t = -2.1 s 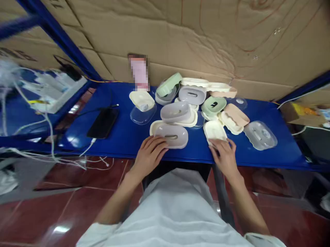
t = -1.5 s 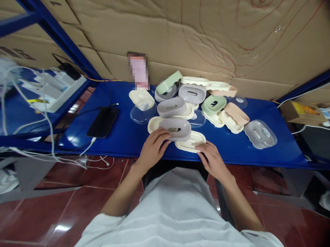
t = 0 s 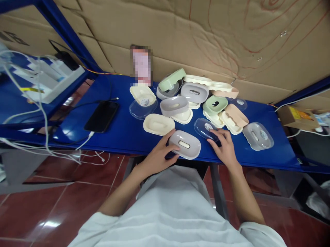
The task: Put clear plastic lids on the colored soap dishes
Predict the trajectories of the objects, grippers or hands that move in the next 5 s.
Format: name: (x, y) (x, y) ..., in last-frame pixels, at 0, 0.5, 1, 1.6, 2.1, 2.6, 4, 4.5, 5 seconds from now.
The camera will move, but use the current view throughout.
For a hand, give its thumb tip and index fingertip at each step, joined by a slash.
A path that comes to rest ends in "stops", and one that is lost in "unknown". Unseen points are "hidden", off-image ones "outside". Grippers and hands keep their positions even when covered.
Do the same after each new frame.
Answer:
lavender soap dish: (185, 145) (185, 144) (187, 144) (264, 115) (259, 117) stops
clear plastic lid: (206, 129) (185, 142) (187, 142) (264, 114) (260, 116) stops
cream soap dish tray: (159, 125) (159, 125) (159, 125) (161, 128) (178, 137) (178, 137) (150, 130) stops
cream soap dish tray: (230, 125) (230, 125) (230, 125) (230, 125) (231, 122) (220, 130) (185, 140) (178, 149) hidden
lavender soap dish: (174, 106) (174, 106) (174, 106) (174, 106) (174, 106) (174, 106) (174, 108) (183, 140) (179, 142)
left hand: (177, 155)/(179, 151) (179, 154)/(178, 132) (179, 154)/(179, 134) (160, 142)/(164, 135) (171, 146)/(176, 139) (170, 146)/(173, 140) (174, 150)/(177, 146) (170, 151)/(172, 138) (146, 123)/(143, 112)
right hand: (209, 141)/(210, 130) (188, 157)/(188, 144) (189, 156)/(193, 140) (258, 117)/(270, 117) (235, 126)/(235, 121) (218, 141)/(216, 135) (185, 114)/(181, 106) (192, 148)/(188, 143) (187, 152)/(182, 142)

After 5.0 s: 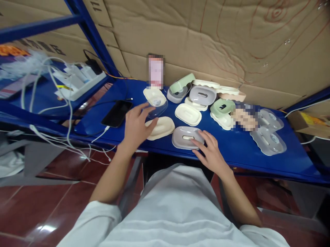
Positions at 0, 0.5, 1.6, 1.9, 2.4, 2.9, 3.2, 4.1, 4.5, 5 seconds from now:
cream soap dish tray: (160, 128) (160, 128) (160, 128) (160, 128) (160, 128) (160, 128) (160, 128) (159, 125) (174, 132) (180, 135)
lavender soap dish: (188, 138) (188, 139) (191, 138) (190, 137) (189, 144) (189, 141) (189, 145) (238, 122) (293, 148) (287, 142)
clear plastic lid: (156, 108) (159, 105) (191, 136) (190, 135) (189, 143) (190, 140) (190, 144) (239, 121) (294, 147) (288, 141)
left hand: (157, 120)/(155, 110) (159, 112)/(155, 99) (187, 147)/(192, 138) (187, 149)/(192, 139) (181, 155)/(191, 145) (181, 152)/(194, 140) (183, 156)/(193, 142) (174, 136)/(179, 123) (177, 143)/(190, 139) (177, 143)/(184, 134)
right hand: (195, 151)/(190, 140) (194, 151)/(195, 132) (195, 151)/(197, 132) (197, 150)/(195, 132) (197, 157)/(193, 138) (198, 156)/(196, 133) (198, 160)/(195, 138) (237, 138)/(254, 123) (286, 152)/(303, 152) (246, 133)/(249, 122)

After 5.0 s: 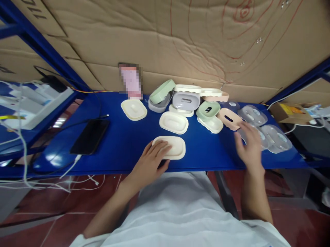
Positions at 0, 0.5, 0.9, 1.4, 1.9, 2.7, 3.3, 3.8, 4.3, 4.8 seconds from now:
cream soap dish tray: (169, 148) (177, 151) (155, 140) (152, 139) stops
cream soap dish tray: (211, 124) (205, 133) (194, 142) (185, 150) (183, 154) hidden hidden hidden hidden hidden
green soap dish: (208, 110) (208, 110) (208, 110) (202, 126) (208, 137) (184, 154) stops
clear plastic lid: hidden hidden hidden hidden hidden hidden hidden (163, 104) (203, 132) (202, 135)
left hand: (166, 159)/(172, 148) (170, 162)/(176, 149) (150, 152)/(154, 147) (175, 164)/(178, 160) (172, 163)/(178, 153) (174, 167)/(178, 160) (174, 166)/(178, 161) (174, 166)/(178, 160) (174, 168)/(177, 162) (172, 166)/(176, 161)
right hand: (234, 135)/(235, 124) (210, 145)/(206, 139) (204, 155)/(196, 147) (201, 134)/(196, 129) (209, 150)/(205, 142) (207, 126)/(201, 116) (181, 107)/(172, 104) (168, 107)/(168, 108) (217, 139)/(215, 144) (202, 145)/(202, 132)

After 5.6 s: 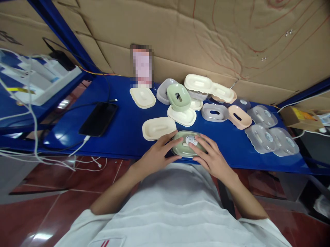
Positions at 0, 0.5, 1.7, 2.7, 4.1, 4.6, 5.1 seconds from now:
green soap dish: (188, 145) (187, 146) (186, 150) (126, 123) (122, 120) stops
clear plastic lid: (189, 143) (187, 144) (187, 148) (125, 121) (121, 118) stops
green soap dish: (178, 97) (178, 97) (178, 97) (179, 97) (172, 140) stops
cream soap dish tray: (199, 83) (199, 83) (199, 83) (199, 83) (199, 83) (199, 83) (181, 84)
left hand: (180, 156)/(183, 139) (180, 158)/(183, 141) (180, 161)/(184, 143) (146, 141)/(148, 128) (165, 150)/(165, 145) stops
right hand: (193, 158)/(188, 144) (193, 159)/(186, 148) (192, 163)/(185, 156) (181, 116)/(179, 106) (207, 122)/(205, 112) (198, 98)/(198, 89) (192, 100)/(192, 87)

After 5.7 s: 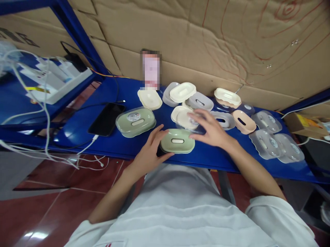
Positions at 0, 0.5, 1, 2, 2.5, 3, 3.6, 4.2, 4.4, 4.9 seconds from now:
green soap dish: (177, 141) (176, 142) (163, 141) (154, 131) stops
clear plastic lid: (188, 119) (176, 140) (162, 139) (153, 129) stops
cream soap dish tray: (183, 116) (183, 116) (186, 118) (189, 145) (191, 147) (187, 153) hidden hidden hidden hidden
lavender soap dish: (222, 121) (222, 121) (222, 121) (222, 121) (217, 132) (188, 143) (188, 143) (188, 146) stops
clear plastic lid: hidden hidden hidden hidden hidden hidden (196, 109) (207, 121) (191, 142) (189, 145)
lavender soap dish: (200, 103) (200, 103) (200, 103) (200, 103) (200, 103) (200, 103) (206, 101) (208, 108) stops
left hand: (172, 152)/(169, 132) (171, 153)/(168, 130) (159, 152)/(154, 136) (179, 155)/(186, 151) (180, 156)/(188, 146) (181, 157)/(188, 150) (181, 158)/(186, 151) (180, 158)/(184, 149) (181, 157)/(182, 134) (181, 158)/(182, 139)
right hand: (188, 137)/(187, 115) (173, 156)/(168, 136) (188, 135)/(183, 121) (228, 119)/(221, 122) (219, 144)/(214, 136) (196, 155)/(187, 147) (211, 109)/(211, 102) (213, 131)/(211, 120) (210, 156)/(206, 142) (202, 160)/(193, 155)

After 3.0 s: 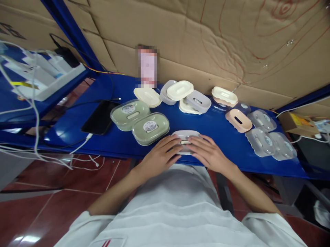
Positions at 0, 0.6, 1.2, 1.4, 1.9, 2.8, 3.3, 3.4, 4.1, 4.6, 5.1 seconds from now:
lavender soap dish: (186, 141) (187, 142) (186, 144) (187, 145) (187, 145) (126, 110) stops
clear plastic lid: hidden (194, 108) (204, 119) (189, 140) (187, 143) (126, 106) stops
lavender soap dish: (198, 102) (203, 99) (205, 106) (205, 106) (205, 106) (205, 106) (207, 109) (209, 114) (193, 143) stops
cream soap dish tray: (188, 108) (188, 108) (188, 108) (188, 108) (188, 108) (178, 120) (187, 125) (190, 129) (194, 154) hidden hidden
left hand: (179, 156)/(185, 148) (178, 156)/(184, 149) (178, 156)/(182, 147) (179, 155)/(179, 132) (178, 156)/(180, 137) (130, 123)/(106, 102) (178, 149)/(191, 142) (184, 151)/(197, 146) (186, 153)/(190, 149) (186, 157)/(189, 152) (185, 156)/(190, 152)
right hand: (194, 153)/(185, 145) (209, 107)/(209, 101) (210, 130)/(208, 118) (207, 154)/(204, 141) (200, 158)/(191, 153) (186, 140)/(179, 128) (208, 122)/(208, 112) (209, 125)/(207, 118) (203, 154)/(195, 146) (205, 101)/(206, 99) (219, 110)/(220, 97)

